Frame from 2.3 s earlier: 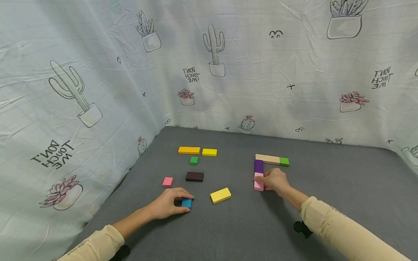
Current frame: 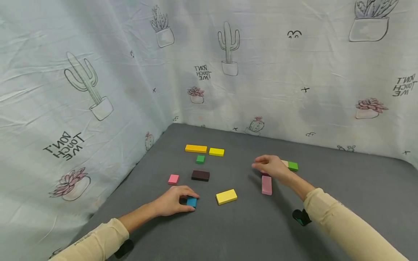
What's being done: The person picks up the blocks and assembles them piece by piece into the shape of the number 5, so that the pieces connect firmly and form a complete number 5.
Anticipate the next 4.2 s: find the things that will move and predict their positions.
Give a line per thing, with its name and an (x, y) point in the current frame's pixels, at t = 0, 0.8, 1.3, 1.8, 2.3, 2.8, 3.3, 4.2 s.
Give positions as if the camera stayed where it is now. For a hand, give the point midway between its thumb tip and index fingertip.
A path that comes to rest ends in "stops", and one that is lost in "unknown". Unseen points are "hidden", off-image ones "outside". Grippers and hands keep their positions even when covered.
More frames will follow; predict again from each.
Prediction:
right hand: (253, 164) (231, 155) (219, 149) (208, 148) (203, 148) (197, 146) (197, 148) (196, 149)

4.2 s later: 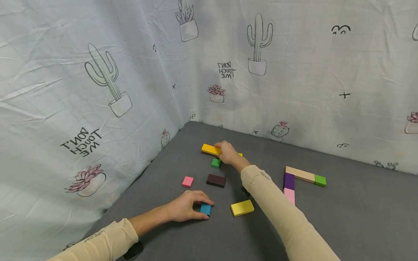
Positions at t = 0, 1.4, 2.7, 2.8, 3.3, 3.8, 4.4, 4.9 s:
long orange block: (212, 150) (258, 153) (324, 199) (326, 203) (322, 211) (322, 211) (324, 214) (324, 214)
right hand: (213, 151) (260, 155) (321, 202) (323, 206) (317, 213) (316, 212) (317, 202) (301, 186)

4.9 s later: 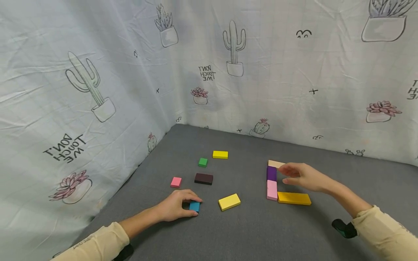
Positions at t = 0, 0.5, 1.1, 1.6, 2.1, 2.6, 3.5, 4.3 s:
small dark green square block: (203, 162) (203, 162) (203, 162) (203, 162) (203, 162) (202, 162) (203, 162) (218, 159)
right hand: (280, 177) (252, 167) (231, 160) (219, 160) (206, 160) (201, 162) (199, 163) (215, 159)

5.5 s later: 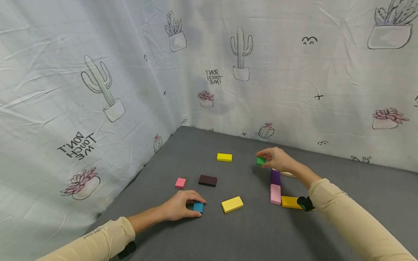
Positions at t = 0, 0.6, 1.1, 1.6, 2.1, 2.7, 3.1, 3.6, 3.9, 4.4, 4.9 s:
small dark green square block: (261, 161) (279, 166) (297, 175) (315, 188) (321, 201) (321, 205) stops
right hand: (258, 161) (276, 167) (293, 177) (313, 190) (318, 204) (318, 207) (317, 207) (316, 207) (317, 204) (311, 192) (292, 186)

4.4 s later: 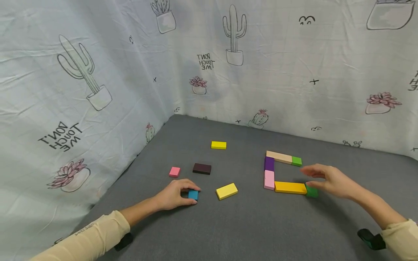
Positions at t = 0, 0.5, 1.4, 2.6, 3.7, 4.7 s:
pale yellow rectangular block: (227, 191) (227, 191) (227, 191) (227, 192) (228, 187) (241, 182)
right hand: (303, 179) (285, 174) (262, 175) (226, 191) (223, 190) (236, 180)

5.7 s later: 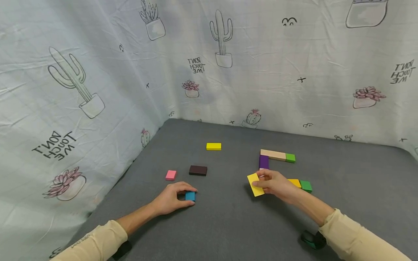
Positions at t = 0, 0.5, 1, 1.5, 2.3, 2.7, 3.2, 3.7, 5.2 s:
pale yellow rectangular block: (255, 184) (268, 188) (283, 196) (290, 202) (302, 205) (306, 203) stops
right hand: (252, 181) (266, 185) (283, 192) (291, 197) (304, 201) (308, 203) (309, 200) stops

